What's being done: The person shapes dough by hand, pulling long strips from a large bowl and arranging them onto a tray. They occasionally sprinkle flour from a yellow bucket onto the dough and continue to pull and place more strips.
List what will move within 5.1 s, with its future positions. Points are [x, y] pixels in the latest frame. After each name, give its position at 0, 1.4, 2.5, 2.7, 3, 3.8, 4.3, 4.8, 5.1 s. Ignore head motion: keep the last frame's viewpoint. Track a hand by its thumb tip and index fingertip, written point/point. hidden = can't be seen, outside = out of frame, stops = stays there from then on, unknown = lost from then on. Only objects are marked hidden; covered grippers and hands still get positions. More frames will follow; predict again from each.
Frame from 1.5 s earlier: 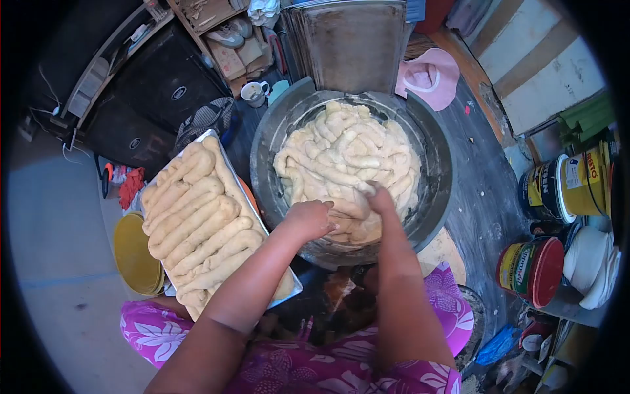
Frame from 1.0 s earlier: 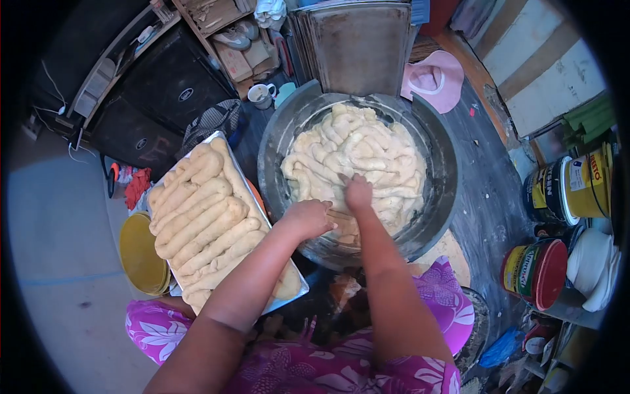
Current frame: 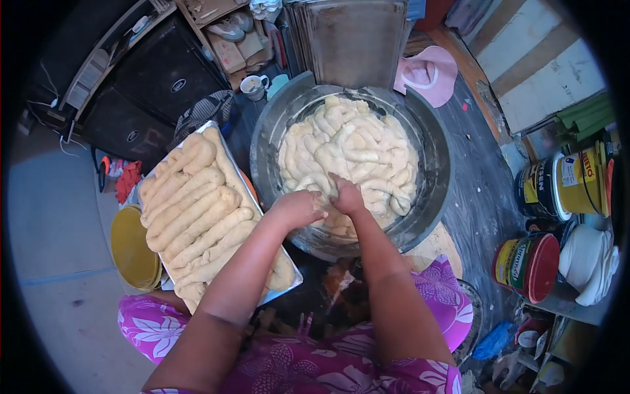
long rope of pale dough: [320, 184] [329, 195] [324, 203] [342, 160] [332, 180] [316, 193] [312, 194] [277, 149] [116, 199]
left hand: [325, 218]/[317, 194] [319, 214]/[311, 192] [297, 188]/[286, 170] [297, 187]/[286, 169] [304, 191]/[294, 173] [308, 198]/[299, 178] [307, 201]/[297, 181] [288, 143]/[305, 143] unknown
right hand: [330, 194]/[330, 184] [344, 195]/[346, 187] [342, 187]/[350, 187] [402, 156]/[402, 157] [360, 171]/[366, 158] [325, 191]/[334, 173] [317, 197]/[317, 186] [286, 160]/[292, 147] [297, 214]/[301, 198]

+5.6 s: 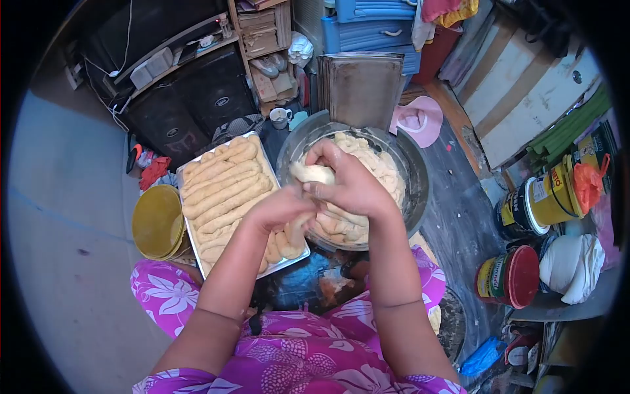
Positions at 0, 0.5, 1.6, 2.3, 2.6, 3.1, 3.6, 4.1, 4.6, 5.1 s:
long rope of pale dough: [313, 176] [171, 178] [159, 227] [153, 201] [132, 194] [233, 228] [223, 240] [186, 277] [156, 287] [174, 278]
left hand: [323, 204]/[325, 170] [125, 185]/[149, 125] [94, 257]/[122, 190] [89, 246]/[125, 180] [60, 238]/[97, 165] [234, 257]/[237, 239] [202, 248]/[206, 224] [171, 294]/[183, 261] [153, 312]/[172, 271] [140, 286]/[165, 256]
right hand: [313, 185]/[310, 163] [316, 229]/[319, 218] [307, 203]/[314, 193] [249, 294]/[249, 272] [228, 281]/[233, 263] [262, 249]/[264, 225] [313, 226]/[314, 216] [289, 244]/[280, 236] [239, 253]/[232, 239] [294, 225]/[301, 216]

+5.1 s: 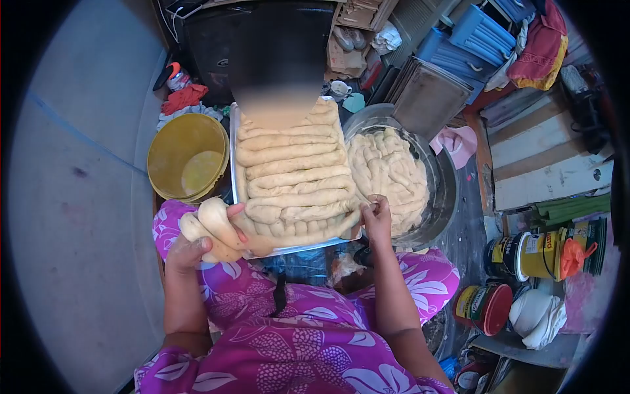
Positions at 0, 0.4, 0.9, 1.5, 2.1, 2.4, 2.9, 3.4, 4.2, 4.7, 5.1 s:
long rope of pale dough: [224, 232] [242, 225] [221, 211] [141, 146] [258, 101] [238, 90] [260, 124] [267, 156] [239, 149] [273, 170] [270, 160]
left hand: [207, 246]/[238, 206] [241, 228]/[242, 214] [201, 215]/[205, 210] [82, 111]/[116, 85] [270, 53]/[260, 41] [256, 26]/[250, 29] [300, 164]/[314, 151] [307, 241]/[322, 225] [276, 214]/[280, 184] [277, 212]/[260, 186] [291, 231]/[284, 207]
right hand: [362, 206]/[368, 199] [325, 228]/[336, 201] [282, 245]/[275, 217] [258, 226]/[259, 188] [259, 135]/[276, 117] [219, 118]/[229, 115] [286, 94]/[281, 105] [262, 100]/[260, 93] [272, 123]/[259, 127] [295, 193]/[311, 165] [284, 190]/[297, 174]

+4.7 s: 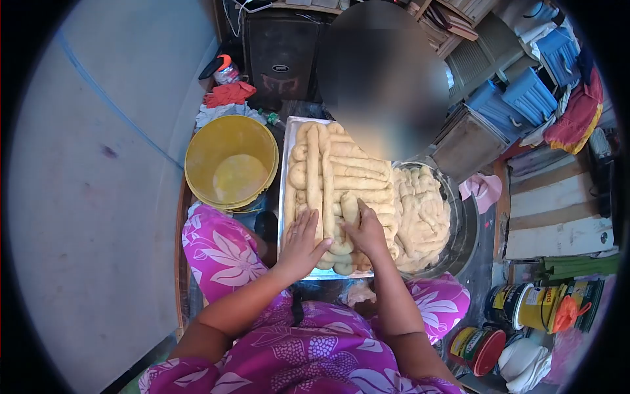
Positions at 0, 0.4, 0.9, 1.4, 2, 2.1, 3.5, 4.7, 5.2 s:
long rope of pale dough: [326, 197] [324, 186] [318, 174] stops
yellow plastic flour bucket: [231, 163] [231, 163] [231, 163] [231, 163] [231, 163] [231, 163] [231, 163] [227, 159] [465, 206]
left hand: [330, 242]/[314, 212] [335, 260]/[332, 236] [371, 243]/[372, 212] [403, 266]/[405, 248] [411, 261]/[416, 245] [406, 254]/[411, 240] [377, 205]/[383, 205] [175, 196]/[149, 173] [378, 236]/[400, 194]
right hand: [345, 224]/[364, 199] [334, 219]/[347, 204] [382, 223]/[389, 206] [413, 248]/[423, 248] [387, 184]/[390, 185] [386, 182]/[391, 183] [417, 211]/[419, 206] [301, 207]/[295, 178] [337, 119]/[371, 100]

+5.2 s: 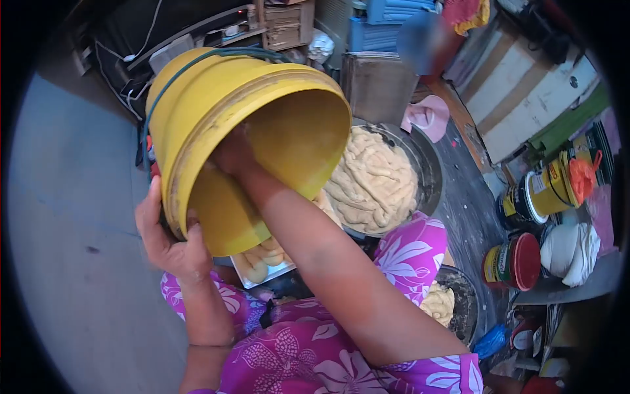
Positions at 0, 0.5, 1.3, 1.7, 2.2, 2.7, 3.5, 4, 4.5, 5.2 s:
yellow plastic flour bucket: [248, 148] [330, 104] [334, 83] [342, 92] [375, 103] [349, 96] [338, 84] [389, 72] [432, 87] [276, 37]
left hand: [186, 214]/[155, 182] [288, 125]/[285, 88] [304, 100]/[300, 73] [313, 110]/[307, 79] [350, 138]/[352, 104] [326, 114]/[323, 86] [315, 106]/[310, 75] [396, 139]/[423, 136] [402, 136]/[413, 132] [306, 104]/[275, 82]
right hand: [201, 145]/[223, 113] [268, 125]/[272, 118] [371, 138]/[370, 137] [404, 175]/[401, 169] [338, 114]/[342, 107] [355, 140]/[353, 137] [393, 120]/[397, 116] [440, 103]/[417, 94] [462, 126]/[443, 112] [379, 96]/[352, 94]

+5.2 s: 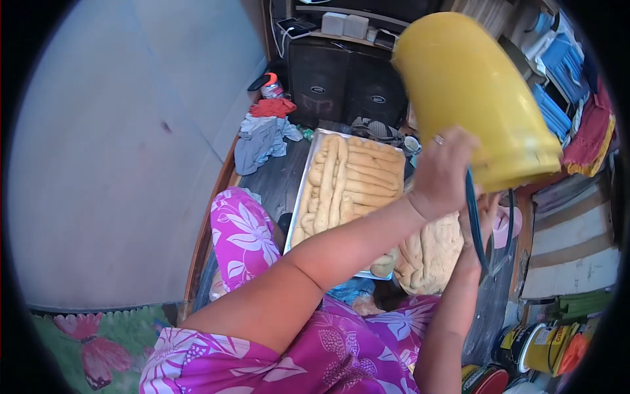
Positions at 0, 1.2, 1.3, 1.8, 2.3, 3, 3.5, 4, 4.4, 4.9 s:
yellow plastic flour bucket: [477, 103] [270, 156] [283, 158] stops
shorter rope of floured dough: hidden hidden hidden [416, 268] [443, 240] [459, 251] [441, 194] [502, 198] [409, 189] [324, 192]
left hand: [474, 174]/[472, 145] [242, 166]/[236, 170] [265, 149]/[250, 143] [410, 222]/[420, 203] [441, 220]/[425, 231] [473, 231]/[471, 238] [512, 139]/[510, 156] [525, 191]/[524, 177] [447, 182]/[445, 164] [332, 159]/[335, 122]
right hand: [499, 193]/[482, 176] [453, 234]/[451, 229] [453, 235]/[451, 231] [419, 258]/[433, 254] [444, 241]/[440, 236] [478, 229]/[483, 222] [422, 258]/[423, 256] [482, 238]/[488, 233] [428, 258]/[429, 257] [389, 188]/[388, 183]

